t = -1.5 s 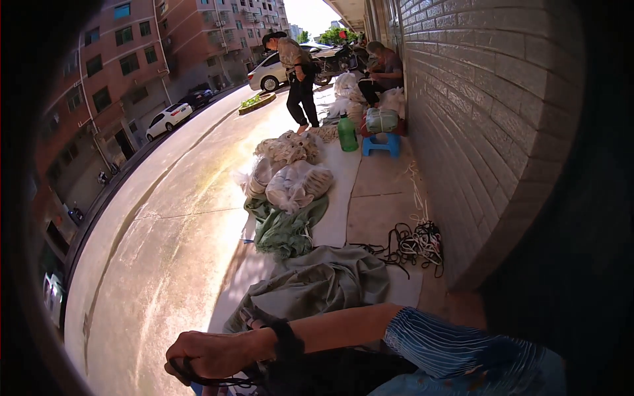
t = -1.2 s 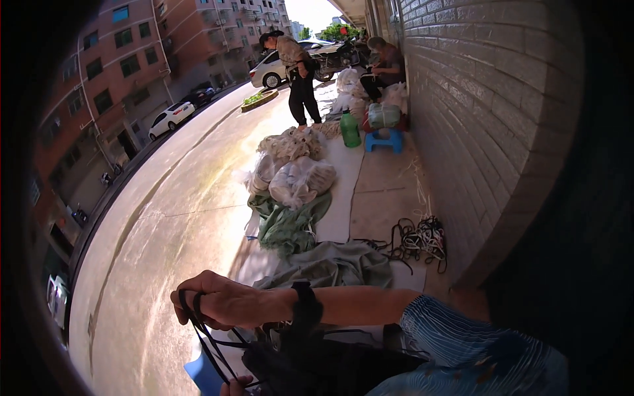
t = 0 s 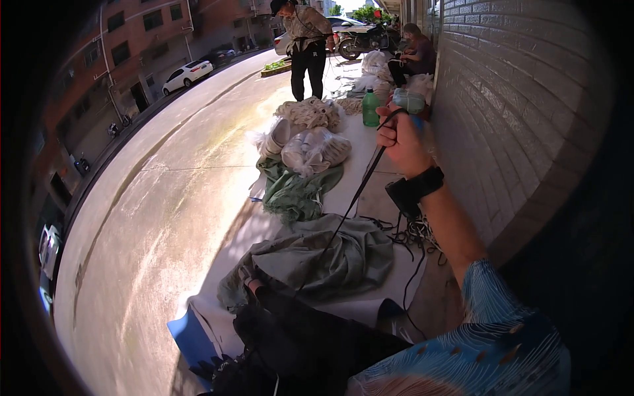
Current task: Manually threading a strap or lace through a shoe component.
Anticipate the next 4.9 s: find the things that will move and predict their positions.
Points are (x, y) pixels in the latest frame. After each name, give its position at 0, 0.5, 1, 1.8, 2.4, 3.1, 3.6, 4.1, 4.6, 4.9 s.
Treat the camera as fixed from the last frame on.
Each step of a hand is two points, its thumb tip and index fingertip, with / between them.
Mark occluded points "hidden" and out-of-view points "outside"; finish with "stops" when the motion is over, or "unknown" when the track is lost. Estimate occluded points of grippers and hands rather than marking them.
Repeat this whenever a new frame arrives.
flat black shoelace: (357, 196) (345, 273) (270, 330) (251, 346) (263, 341) (260, 342) (263, 341) (257, 344) (261, 338) (261, 338)
right hand: (391, 105)/(379, 111) (328, 210)/(323, 222) (270, 332)/(271, 328) (268, 333)/(265, 328) (270, 335)/(270, 329) (268, 334)/(270, 335) (273, 339)/(273, 333) (267, 338)/(269, 339) stops

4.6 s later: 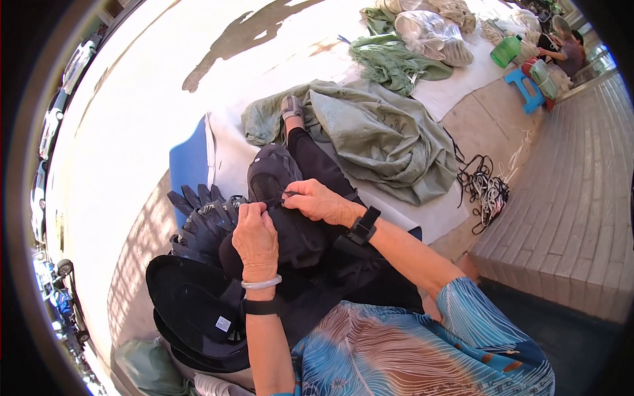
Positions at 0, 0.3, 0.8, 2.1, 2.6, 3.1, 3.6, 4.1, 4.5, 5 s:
flat black shoelace: (274, 202) (275, 202) (264, 206) (280, 222) (285, 232) (274, 247) (276, 251) (276, 257) (297, 257) (280, 257)
left hand: (265, 212)/(262, 208) (266, 211)/(263, 208) (243, 219)/(241, 220) (259, 247)/(260, 238) (266, 251)/(264, 237) (267, 259)/(262, 246) (280, 265)/(276, 258) (272, 261)/(288, 259) (318, 281)/(327, 289) (274, 257)/(283, 249)
right hand: (286, 203)/(284, 204) (285, 202)/(283, 202) (285, 199)/(284, 204) (302, 217)/(308, 208) (295, 231)/(294, 233) (282, 246)/(276, 249) (284, 247)/(275, 248) (289, 243)/(286, 247) (296, 238)/(291, 245) (288, 259)/(284, 257)

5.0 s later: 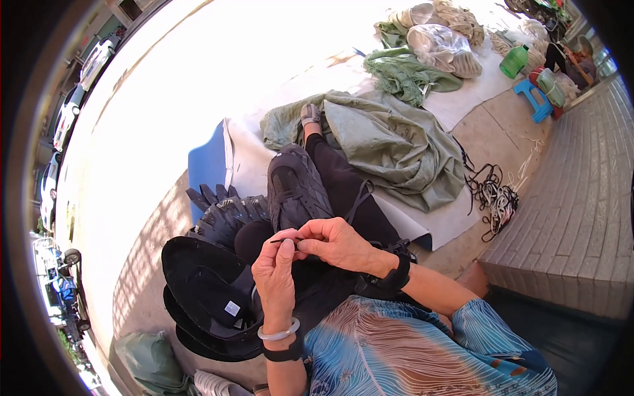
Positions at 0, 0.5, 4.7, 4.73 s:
flat black shoelace: (292, 241) (289, 238) (254, 253) (257, 249)
left hand: (286, 240)/(295, 234) (294, 240)/(303, 234) (228, 282)/(217, 247) (235, 279)/(230, 249)
right hand: (299, 243)/(295, 242) (300, 241)/(290, 231) (293, 201)/(290, 195) (290, 202)/(288, 196)

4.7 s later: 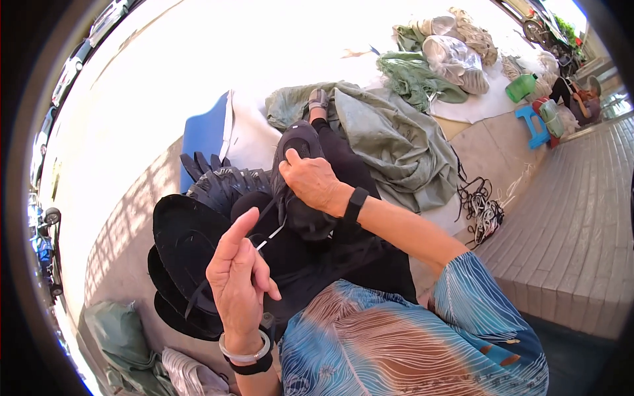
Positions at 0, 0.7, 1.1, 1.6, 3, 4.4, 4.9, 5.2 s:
dark gray shoe upper: (302, 182) (303, 180) (304, 180) (305, 180) (295, 185) (315, 166) stops
flat black shoelace: (260, 218) (281, 200) (277, 201) (303, 171) (392, 278) (327, 214) (297, 216) (312, 211)
left hand: (240, 243)/(238, 211) (284, 226)/(287, 226) (286, 225)/(286, 226) (280, 217)/(283, 218) (277, 207)/(264, 197) (319, 206)/(331, 202) (302, 215)/(306, 207) (307, 210)/(312, 207)
right hand: (294, 178)/(293, 171) (307, 176)/(309, 165) (304, 178)/(305, 169) (333, 175)/(340, 169) (497, 353)/(495, 351) (331, 222)/(329, 209) (323, 218)/(313, 209) (325, 206)/(319, 205)

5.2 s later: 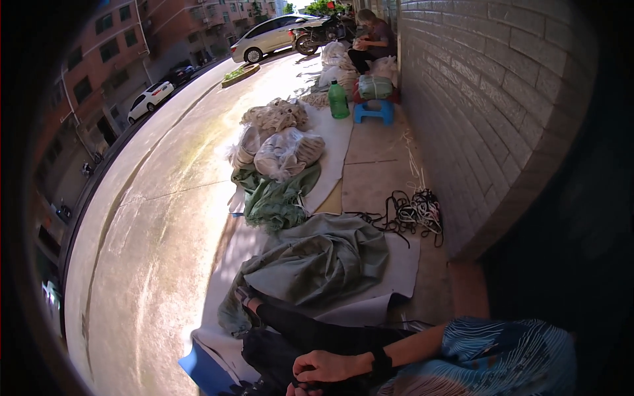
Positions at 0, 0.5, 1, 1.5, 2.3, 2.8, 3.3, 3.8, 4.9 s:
flat black shoelace: (297, 384) hidden hidden hidden (376, 308) (426, 334) (383, 338) (353, 339) outside
left hand: (293, 387)/(295, 382) (297, 386)/(312, 385) (301, 384)/(314, 383) (313, 383)/(320, 380) (344, 388)/(353, 376) outside/(335, 393) (290, 377)/(308, 366) outside outside
right hand: (299, 376)/(299, 376) (302, 379)/(298, 378) (300, 383)/(294, 377) (295, 379)/(287, 374) (406, 162)/(372, 173) (576, 39)/(570, 23) unknown

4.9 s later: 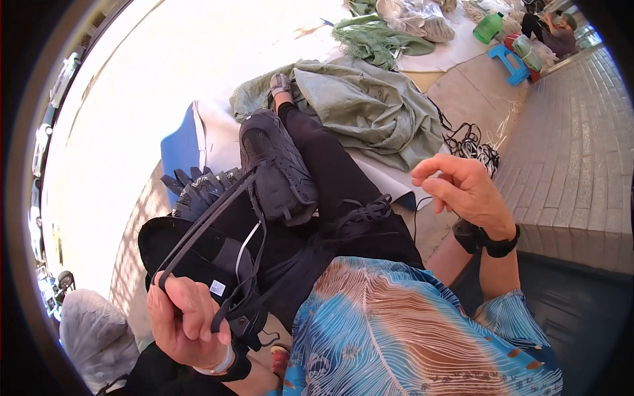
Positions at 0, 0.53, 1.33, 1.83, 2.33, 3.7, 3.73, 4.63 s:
dark gray shoe upper: (277, 168) (277, 168) (277, 168) (277, 168) (277, 168) (270, 157) (273, 155) (276, 165)
flat black shoelace: (203, 226) (218, 277) (256, 170) (315, 144) (258, 189) hidden hidden (263, 167)
left hand: (146, 281)/(180, 303) (156, 340)/(209, 349) unknown
right hand: (426, 185)/(418, 179) (276, 188)/(279, 187) unknown

